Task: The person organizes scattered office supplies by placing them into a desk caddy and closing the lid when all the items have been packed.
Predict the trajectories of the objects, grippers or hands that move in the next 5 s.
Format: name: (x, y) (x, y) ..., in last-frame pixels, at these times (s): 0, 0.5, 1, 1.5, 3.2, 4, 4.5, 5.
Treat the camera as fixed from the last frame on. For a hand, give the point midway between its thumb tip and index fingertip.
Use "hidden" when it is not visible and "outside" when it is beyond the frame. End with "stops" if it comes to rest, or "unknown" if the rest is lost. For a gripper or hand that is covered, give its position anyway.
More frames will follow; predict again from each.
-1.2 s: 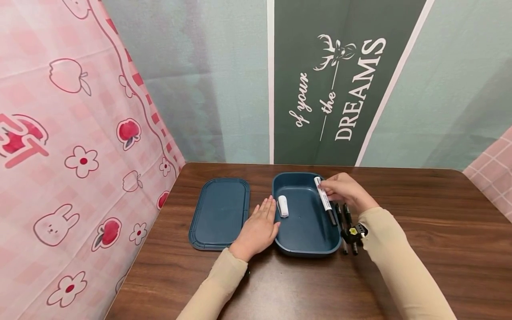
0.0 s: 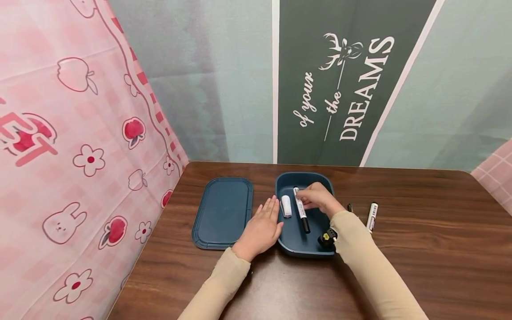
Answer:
white marker with black cap: (302, 211) (298, 217) (297, 220) stops
right hand: (303, 200) (301, 205) (299, 208) (299, 207) (302, 199) (304, 190) (311, 183) (316, 179)

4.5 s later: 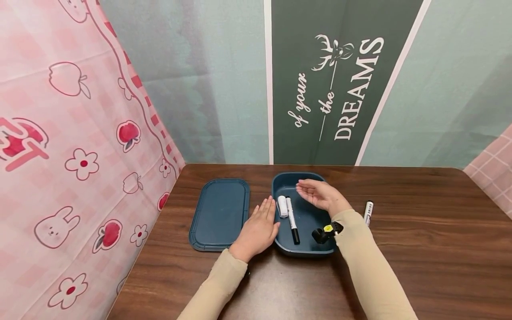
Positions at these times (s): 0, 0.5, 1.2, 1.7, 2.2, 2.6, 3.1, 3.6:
right hand: (306, 182) (311, 178) (316, 174) (332, 174) (342, 175) (347, 181) (361, 194) (374, 202)

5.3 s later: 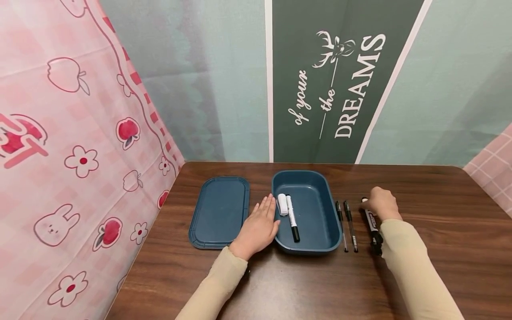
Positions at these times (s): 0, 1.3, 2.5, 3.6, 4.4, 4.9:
white marker with black cap: (371, 220) (373, 220) (364, 211) (349, 201) (335, 200) (328, 200)
right hand: (374, 208) (377, 206) (372, 195) (354, 185) (339, 183) (329, 184)

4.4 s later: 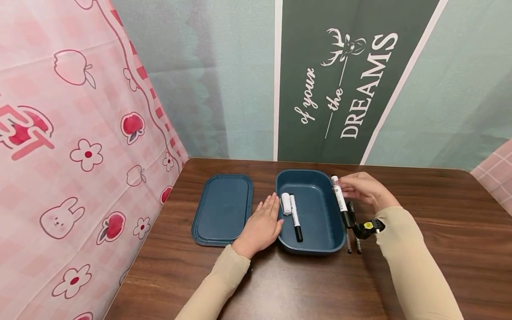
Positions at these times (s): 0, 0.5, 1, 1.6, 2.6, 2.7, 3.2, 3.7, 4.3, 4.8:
white marker with black cap: (341, 201) (333, 201) (325, 203) (311, 212) (304, 219) stops
right hand: (345, 184) (334, 185) (325, 186) (310, 198) (307, 206) (307, 206) (305, 206) (305, 205) (304, 203) (303, 198)

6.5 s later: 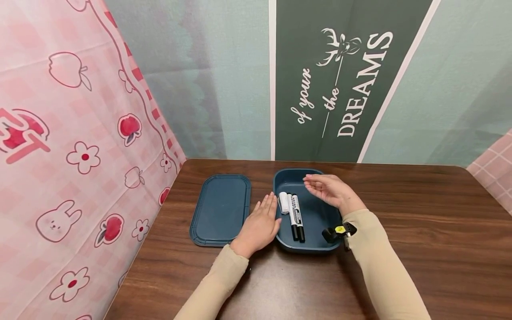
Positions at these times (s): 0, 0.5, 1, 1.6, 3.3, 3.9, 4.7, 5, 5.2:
black gel pen with clear barrel: (345, 211) (345, 211) (345, 211) (345, 211) (345, 211) (351, 230) (352, 227) stops
right hand: (314, 178) (327, 175) (344, 177) (351, 187) (359, 212) (359, 213) (357, 210) stops

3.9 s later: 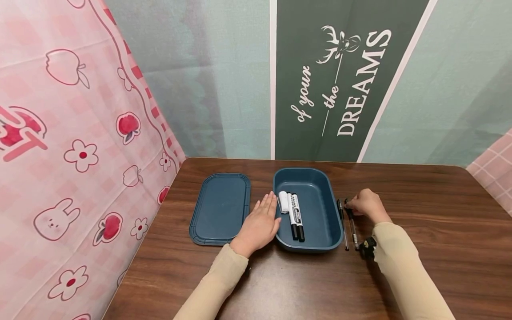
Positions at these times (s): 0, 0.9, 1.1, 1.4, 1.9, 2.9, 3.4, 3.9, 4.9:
black gel pen with clear barrel: (352, 224) (353, 224) (353, 224) (354, 224) (356, 223) (361, 217) (360, 214) (360, 211) (348, 196)
right hand: (359, 211) (357, 208) (357, 207) (357, 207) (362, 203) (374, 198) unknown

